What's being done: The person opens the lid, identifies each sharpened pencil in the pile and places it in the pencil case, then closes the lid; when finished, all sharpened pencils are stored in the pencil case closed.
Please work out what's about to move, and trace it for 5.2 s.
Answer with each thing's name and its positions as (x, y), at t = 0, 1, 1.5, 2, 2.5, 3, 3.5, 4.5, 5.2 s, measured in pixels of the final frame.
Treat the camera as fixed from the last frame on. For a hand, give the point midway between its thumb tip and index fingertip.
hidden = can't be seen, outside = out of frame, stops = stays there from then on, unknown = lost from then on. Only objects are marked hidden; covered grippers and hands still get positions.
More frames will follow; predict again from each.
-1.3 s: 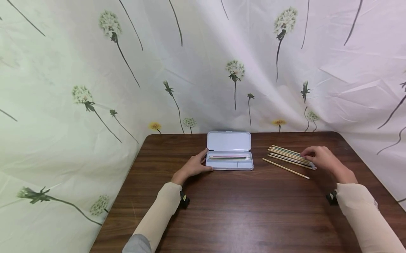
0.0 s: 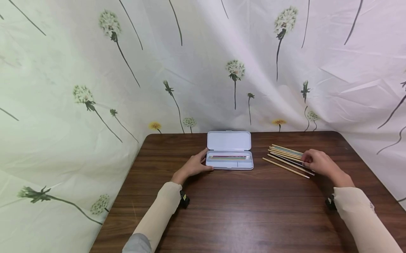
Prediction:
yellow sharpened pencil: (291, 156) (272, 147) (248, 142) (234, 142) (230, 150) (229, 154) (229, 155) hidden hidden
right hand: (295, 163) (275, 150) (252, 142) (236, 142) (232, 148) (230, 153) (231, 154) (265, 141) (294, 150)

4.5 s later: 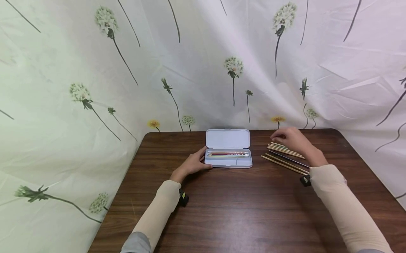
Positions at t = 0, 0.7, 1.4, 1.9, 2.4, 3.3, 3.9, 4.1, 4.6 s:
tan sharpened pencil: hidden hidden hidden (290, 152) (290, 152) (273, 143) (250, 139) (243, 140) (231, 146)
right hand: (264, 139) (293, 148) (293, 155) (293, 157) (292, 157) (277, 146) (254, 141) (246, 141) (235, 145)

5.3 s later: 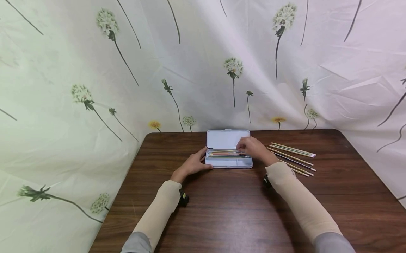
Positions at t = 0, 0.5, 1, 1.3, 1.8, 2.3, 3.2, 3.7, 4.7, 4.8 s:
teal sharpened pencil: (293, 150) (293, 150) (293, 150) (293, 150) (293, 150) (293, 150) (292, 150) (292, 150) (272, 141) (267, 141)
right hand: (230, 150) (230, 152) (232, 151) (238, 147) (259, 140) (286, 143) (293, 153) (292, 154) (275, 144) (270, 143)

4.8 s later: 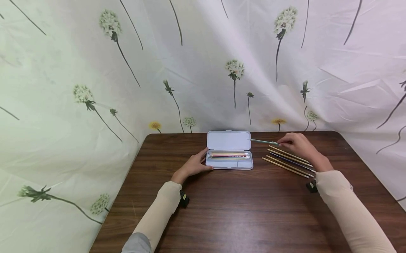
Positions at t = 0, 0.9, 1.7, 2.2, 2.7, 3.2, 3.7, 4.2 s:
teal sharpened pencil: (268, 142) (234, 147) (229, 155) (229, 156) (229, 157) (229, 157) (229, 157) hidden
right hand: (270, 144) (237, 146) (229, 157) (230, 154) (231, 135) (226, 134) (224, 135) (217, 153)

